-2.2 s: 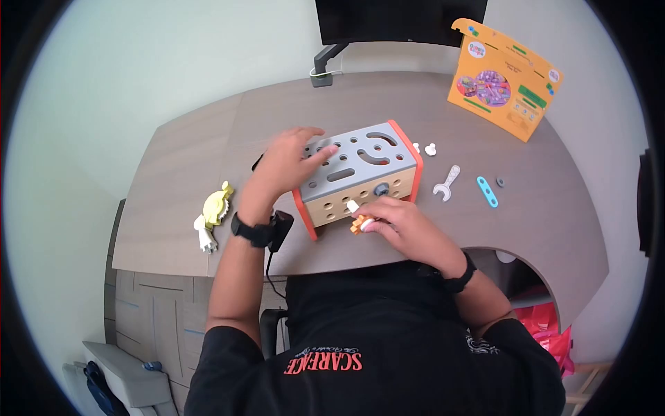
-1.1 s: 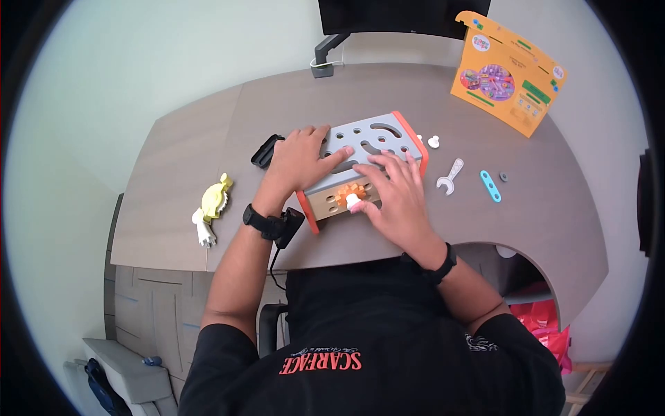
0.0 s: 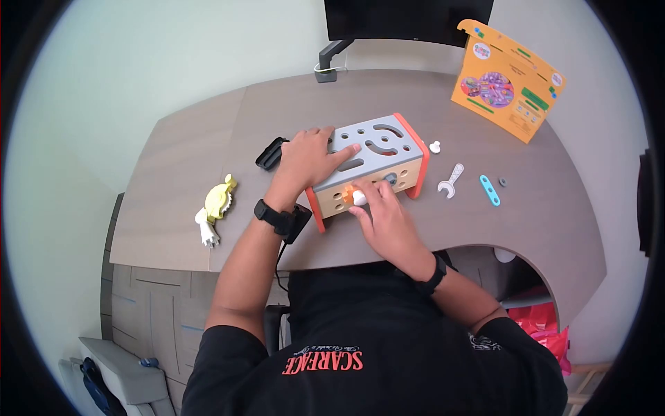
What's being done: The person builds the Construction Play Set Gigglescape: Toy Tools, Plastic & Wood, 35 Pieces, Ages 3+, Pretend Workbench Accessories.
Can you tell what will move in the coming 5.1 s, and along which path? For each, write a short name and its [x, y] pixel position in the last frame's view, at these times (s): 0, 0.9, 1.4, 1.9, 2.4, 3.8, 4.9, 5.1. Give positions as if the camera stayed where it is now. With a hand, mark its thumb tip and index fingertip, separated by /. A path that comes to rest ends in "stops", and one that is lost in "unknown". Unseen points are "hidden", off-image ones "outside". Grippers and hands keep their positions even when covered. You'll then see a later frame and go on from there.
orange gear on white bolt: [354, 196] [361, 198] [365, 198] [365, 194] [363, 192] [377, 195] stops
white toy bolt: hidden hidden hidden hidden hidden hidden [397, 138] [366, 172]
left hand: [357, 150]/[330, 133] [360, 150]/[329, 133] [362, 151]/[331, 133] [363, 151]/[329, 133] [363, 151]/[329, 134] [330, 209]/[320, 146] [338, 192]/[322, 153] [354, 206]/[347, 170]
right hand: [355, 212]/[357, 184] [352, 207]/[363, 183] [363, 201]/[359, 186] [368, 200]/[383, 185] [374, 207]/[367, 179] [442, 158]/[443, 137] [406, 142]/[402, 132] [376, 172]/[374, 162]

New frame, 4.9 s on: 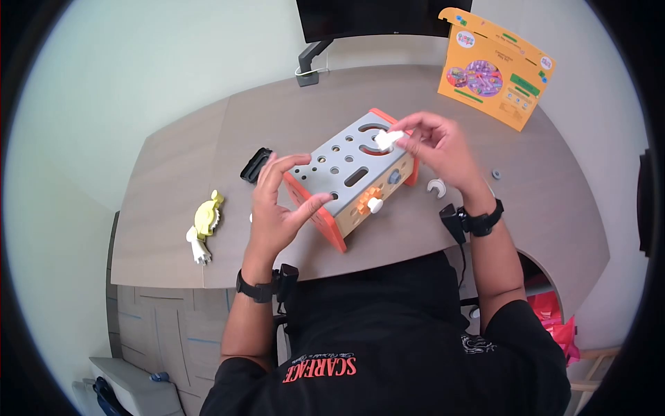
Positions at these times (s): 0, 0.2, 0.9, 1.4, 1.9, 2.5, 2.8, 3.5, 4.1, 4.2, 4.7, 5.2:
toy workbench with orange ends: [351, 175] [348, 172] [352, 177] [353, 176] [355, 174] [358, 171] [357, 167] [355, 165] [341, 163] [342, 162] [340, 163] [320, 162]
white toy bolt: [388, 138] [358, 179] [269, 185] [290, 198] [296, 193] [291, 193] [288, 197] hidden hidden hidden hidden hidden
white toy nut: [251, 217] [251, 217] [251, 217] [251, 217] [251, 217] [251, 217] [251, 217] [251, 217] [251, 217] [251, 217] [259, 218] [331, 263]
left hand: [330, 202]/[308, 162] [347, 218]/[336, 180] [276, 199]/[266, 177] [291, 206]/[283, 192] [299, 198]/[291, 191] [354, 234]/[292, 188] [374, 237]/[292, 186] [291, 183]/[313, 180] [298, 187]/[316, 184] [291, 183]/[305, 178] [270, 220]/[261, 209] [330, 271]/[331, 225]
right hand: [397, 142]/[392, 132] [368, 179]/[365, 168] [352, 176]/[354, 140] [363, 160]/[372, 129] unknown

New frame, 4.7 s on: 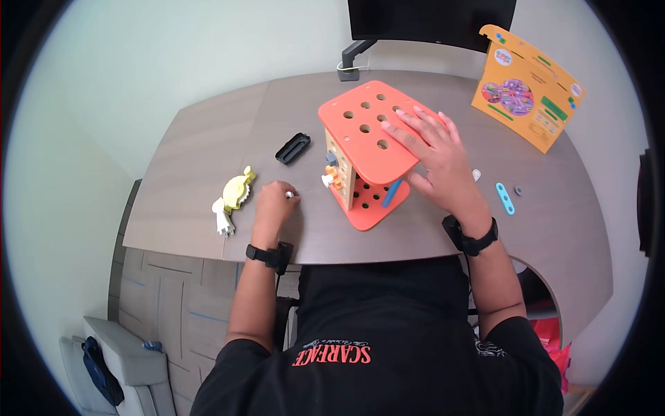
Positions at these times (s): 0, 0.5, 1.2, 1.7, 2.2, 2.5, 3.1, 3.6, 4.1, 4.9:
toy workbench with orange ends: [374, 153] [356, 149] [356, 149] [356, 150] [361, 150] [375, 151] [376, 150] [375, 150] [375, 156] [382, 154]
orange gear on white bolt: [331, 178] [331, 178] [331, 178] [317, 181] [323, 180] [329, 175] [329, 175] [330, 175] [328, 181] [334, 177]
white toy nut: [290, 194] [356, 238] [381, 233] [388, 169] hidden hidden hidden hidden hidden hidden
left hand: [298, 200]/[291, 189] [351, 250]/[358, 209] [375, 243]/[371, 203] [348, 208]/[318, 157] [348, 197]/[328, 159] [349, 196]/[331, 152] [351, 196]/[330, 151] [350, 196]/[329, 149] [349, 202]/[335, 153] [363, 192]/[341, 154]
right hand: [397, 167]/[386, 127] [388, 256]/[392, 236] [396, 237]/[380, 228] [395, 173]/[387, 163] [374, 171]/[370, 160] [369, 165]/[366, 153] [363, 164]/[357, 150] [365, 167]/[359, 154] [360, 177]/[355, 166] [365, 169]/[360, 158]

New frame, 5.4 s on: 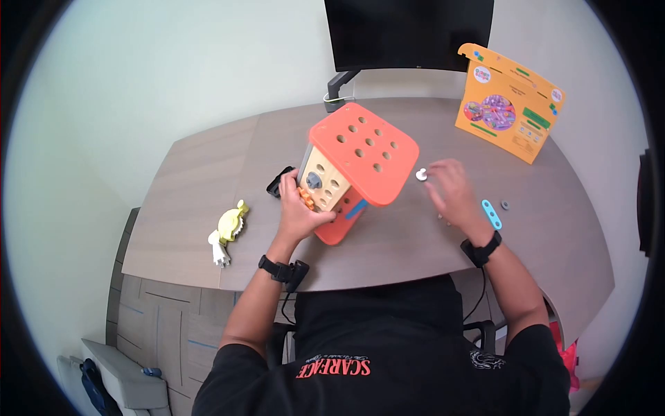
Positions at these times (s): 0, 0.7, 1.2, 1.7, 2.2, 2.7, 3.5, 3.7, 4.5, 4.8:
toy workbench with orange ends: [355, 172] [350, 186] [356, 191] stops
white toy bolt: [422, 175] [422, 175] [422, 175] [422, 175] [417, 178] [407, 162] [398, 179] stops
left hand: [334, 210]/[304, 174] [345, 226]/[335, 187] [353, 231]/[346, 193] [369, 229]/[348, 195] stops
right hand: [427, 187]/[429, 174] [403, 220]/[408, 177] [408, 218]/[411, 188] [428, 189]/[426, 169] [420, 178]/[416, 177] [409, 158]/[399, 157] [396, 183]/[400, 174] [385, 185]/[405, 173] [398, 177]/[410, 173] [399, 180]/[401, 176]

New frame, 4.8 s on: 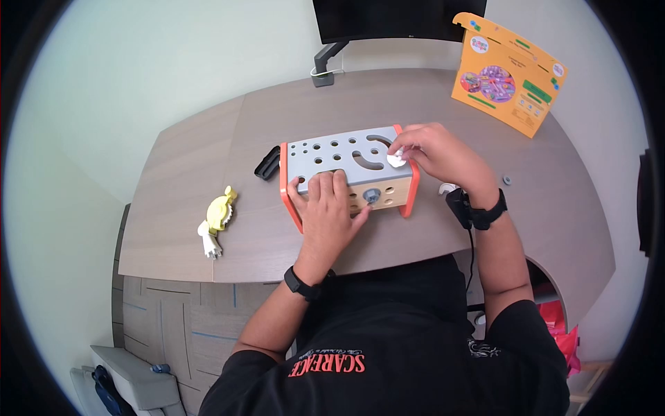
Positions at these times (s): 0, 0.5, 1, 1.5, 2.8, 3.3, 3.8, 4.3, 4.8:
toy workbench with orange ends: [349, 173] [349, 173] [349, 172] [349, 172] [363, 175] [363, 176] stops
yellow toy circular saw: [218, 215] [218, 215] [218, 215] [218, 215] [218, 215] [218, 215] [218, 215] [218, 213] [196, 165]
left hand: [366, 207]/[340, 175] [366, 208]/[340, 175] [366, 207]/[340, 174] [365, 208]/[340, 173] [332, 213]/[300, 156] [332, 218]/[305, 161] [331, 224]/[291, 153] [219, 237]/[204, 218] [216, 177]/[210, 161]
right hand: [397, 157]/[399, 153] [403, 155]/[394, 152] [399, 156]/[393, 149] [399, 170]/[400, 126] [492, 188]/[506, 178] [490, 196]/[503, 190] [505, 182]/[515, 172] [493, 182]/[500, 172] [485, 192]/[494, 179]

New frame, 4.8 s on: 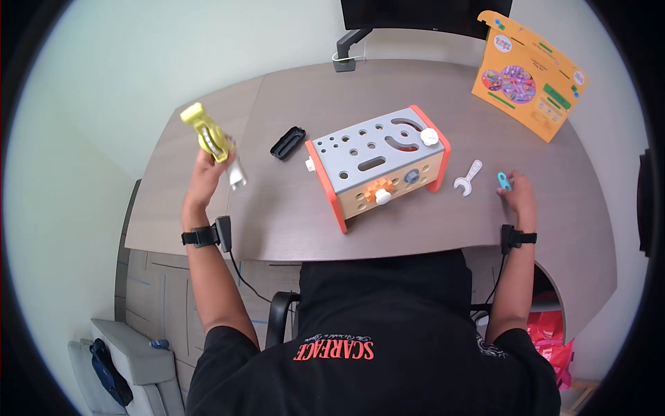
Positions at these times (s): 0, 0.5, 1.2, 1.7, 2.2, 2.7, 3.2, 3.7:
yellow toy circular saw: [213, 140] [310, 107] [337, 129] [340, 128] [339, 127] [340, 141] [338, 130] [338, 130]
blue three-hole strip: [504, 183] [503, 183] [466, 175] [341, 167] [336, 170] stops
left hand: [233, 154]/[227, 138] [309, 116]/[309, 92] [324, 130]/[322, 110] [291, 143]/[320, 113] [288, 144]/[320, 111] [291, 143]/[324, 109] [281, 139]/[299, 106] [286, 165]/[278, 163]
right hand: [500, 190]/[510, 179] [501, 195]/[508, 179] [475, 190]/[474, 168] [353, 182]/[347, 151] [387, 183]/[358, 142] [384, 197]/[353, 172] [375, 219]/[359, 189] [367, 249]/[357, 235]

